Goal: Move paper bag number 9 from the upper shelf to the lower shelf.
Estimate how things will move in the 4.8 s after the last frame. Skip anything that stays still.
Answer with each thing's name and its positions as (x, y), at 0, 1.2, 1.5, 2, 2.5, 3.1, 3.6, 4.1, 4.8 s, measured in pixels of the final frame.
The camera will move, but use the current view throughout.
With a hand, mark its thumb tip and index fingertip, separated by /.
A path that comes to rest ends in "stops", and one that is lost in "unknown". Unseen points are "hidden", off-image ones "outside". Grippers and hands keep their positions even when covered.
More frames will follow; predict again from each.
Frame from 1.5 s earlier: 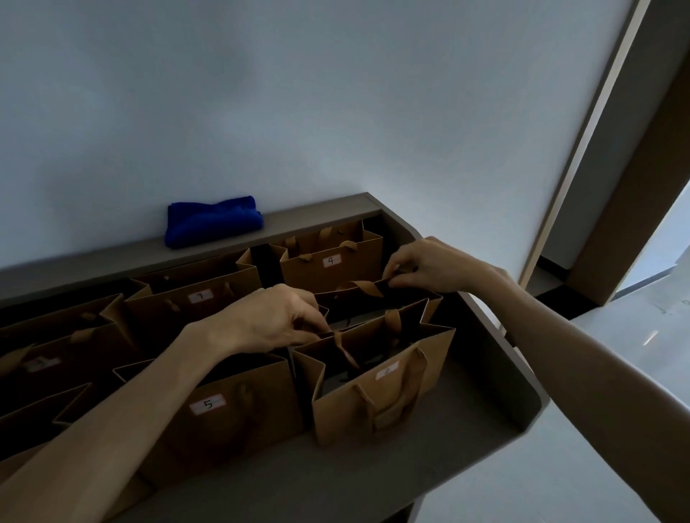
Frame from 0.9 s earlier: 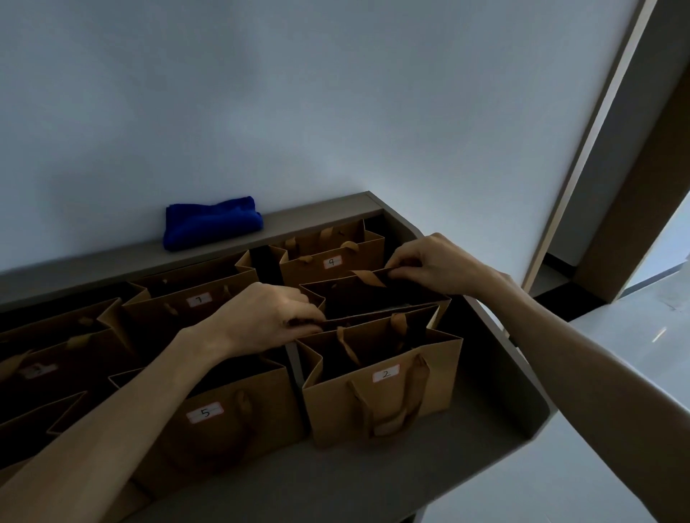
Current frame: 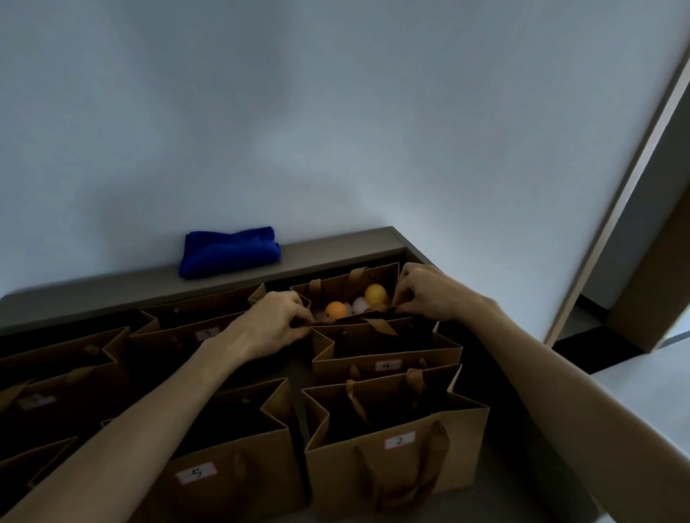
brown paper bag number 9: (350, 298) (317, 223) (281, 218) (205, 253) (27, 335) outside outside outside outside
left hand: (310, 325)/(317, 318) (254, 214)/(243, 184) (230, 220)/(213, 207) (123, 258)/(117, 243) outside outside unknown
right hand: (393, 307)/(393, 305) (357, 240)/(376, 202) (327, 238)/(338, 216) (269, 255)/(276, 242) (126, 334)/(184, 295) outside/(162, 516) outside outside outside

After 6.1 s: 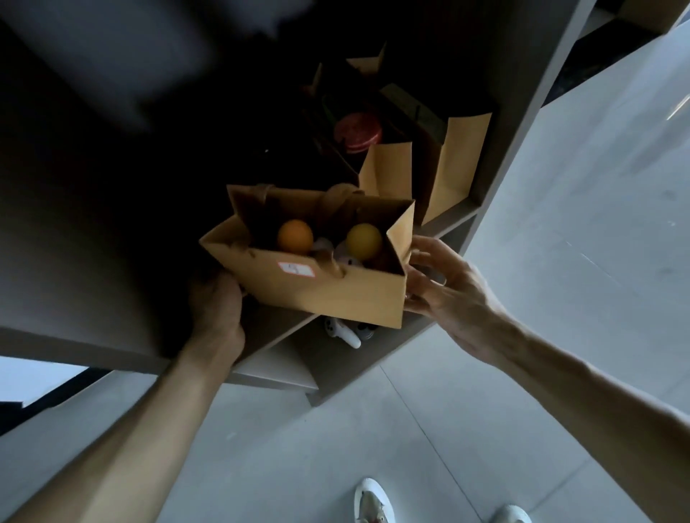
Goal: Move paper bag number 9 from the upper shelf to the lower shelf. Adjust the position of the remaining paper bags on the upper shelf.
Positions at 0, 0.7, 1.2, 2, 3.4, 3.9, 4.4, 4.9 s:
brown paper bag number 9: (315, 257) (300, 205) (297, 197) (297, 197) hidden hidden hidden hidden
left hand: (233, 256)/(229, 240) (249, 218)/(264, 206) (259, 255)/(271, 253) unknown
right hand: (400, 269)/(395, 243) (343, 239)/(366, 241) (355, 258)/(368, 260) unknown

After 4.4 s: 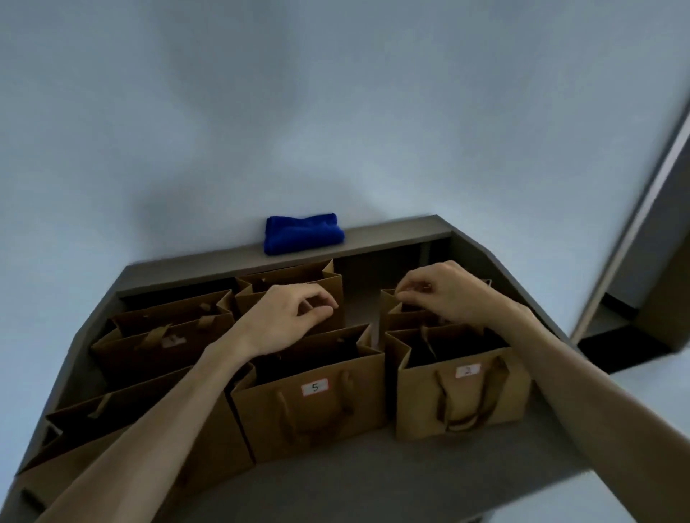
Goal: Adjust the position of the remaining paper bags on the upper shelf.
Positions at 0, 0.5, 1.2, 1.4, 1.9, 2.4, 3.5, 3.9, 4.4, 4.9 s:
brown paper bag number 2: (458, 383) (463, 384) (468, 307) (454, 248) (328, 243) (165, 288) (132, 347) (148, 357) (160, 355) (145, 376)
brown paper bag number 1: (129, 448) (129, 448) (129, 448) (129, 448) (129, 448) (129, 448) (129, 448) (129, 448) (129, 448) (154, 451)
left hand: (330, 308)/(339, 302) (418, 327)/(423, 319) (415, 243)/(420, 245) (386, 200)/(396, 203) (276, 184)/(284, 185) (102, 231)/(112, 229) (78, 314)/(90, 311) (105, 337)/(116, 331) (122, 345)/(132, 334) (119, 388)/(129, 380)
right hand: (399, 296)/(393, 295) (478, 324)/(476, 323) (558, 193)/(523, 200) (531, 194)/(513, 172) (372, 227)/(369, 197) (204, 272)/(218, 233) (183, 353)/(184, 310) (185, 353)/(210, 307) (199, 342)/(219, 319) (178, 403)/(184, 395)

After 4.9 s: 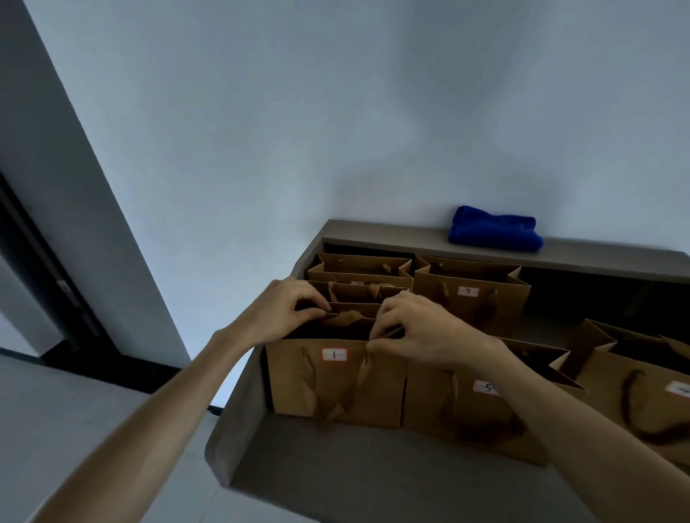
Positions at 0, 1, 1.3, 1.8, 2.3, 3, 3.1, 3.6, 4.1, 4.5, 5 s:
brown paper bag number 2: (347, 308) (347, 308) (354, 306) (361, 299) (378, 296) stops
brown paper bag number 5: (480, 401) (480, 401) (480, 401) (480, 401) (480, 401) (480, 401) (480, 401) (480, 401) (480, 401) (484, 376) (509, 334)
left hand: (323, 313)/(331, 310) (337, 287)/(347, 288) (327, 286)/(341, 284) (327, 285)/(337, 277) (337, 286)/(341, 280) (341, 290)/(344, 292) (340, 290)/(344, 289) (338, 288)/(345, 285) (440, 315)/(448, 309) (446, 309)/(452, 308) (465, 314)/(471, 302)
right hand: (368, 344)/(369, 339) (375, 316)/(370, 316) (374, 298)/(375, 294) (375, 287)/(375, 286) (387, 272)/(383, 271) (383, 259)/(384, 259) (379, 265)/(380, 264) (453, 261)/(447, 259) (523, 335)/(518, 331) (521, 322)/(515, 321) (520, 286)/(515, 288)

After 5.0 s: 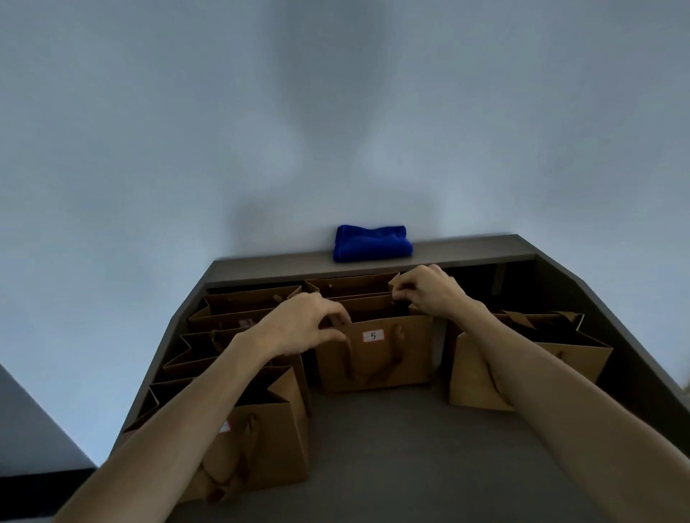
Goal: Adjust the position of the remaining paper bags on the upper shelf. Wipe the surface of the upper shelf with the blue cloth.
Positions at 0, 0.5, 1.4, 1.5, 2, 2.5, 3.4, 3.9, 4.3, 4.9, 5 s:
brown paper bag number 5: (374, 347) (393, 321) stops
brown paper bag number 4: (528, 364) (528, 364) (507, 355) (506, 352) (493, 383) (372, 390) stops
folded blue cloth: (372, 244) (372, 244) (372, 244) (372, 244) (372, 244) (372, 244) (367, 243) (363, 247) (454, 314) (494, 406) (482, 385)
left hand: (346, 333)/(352, 319) (375, 318)/(382, 310) (470, 308)/(472, 308) (468, 304)/(471, 305) (443, 334)/(450, 331) (321, 368)/(329, 366) (383, 307)/(379, 290) (380, 305)/(378, 290) (381, 307)/(379, 294) (402, 305)/(401, 292) (401, 304)/(400, 291)
right hand: (395, 292)/(393, 294) (432, 284)/(428, 284) (542, 307)/(529, 314) (540, 305)/(528, 311) (524, 326)/(511, 333) (398, 356)/(384, 352) (378, 247)/(374, 227) (360, 252)/(365, 234) (449, 319)/(458, 295) (463, 396)/(457, 375) (454, 379)/(450, 354)

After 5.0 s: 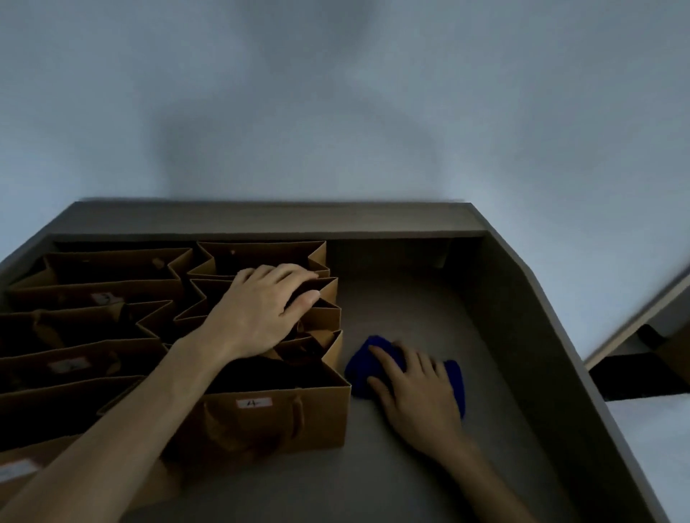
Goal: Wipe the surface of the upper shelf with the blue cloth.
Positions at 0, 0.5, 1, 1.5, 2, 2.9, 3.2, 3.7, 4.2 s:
folded blue cloth: (404, 377) (385, 299) (416, 347) (423, 288) (467, 475) (432, 493) (417, 370) (486, 479) outside
right hand: (370, 379)/(373, 344) (350, 294)/(357, 276) (384, 346)/(389, 321) (397, 288)/(403, 273) (428, 487)/(424, 446) (392, 502)/(390, 462) (380, 366)/(387, 339) (449, 493)/(443, 446) outside

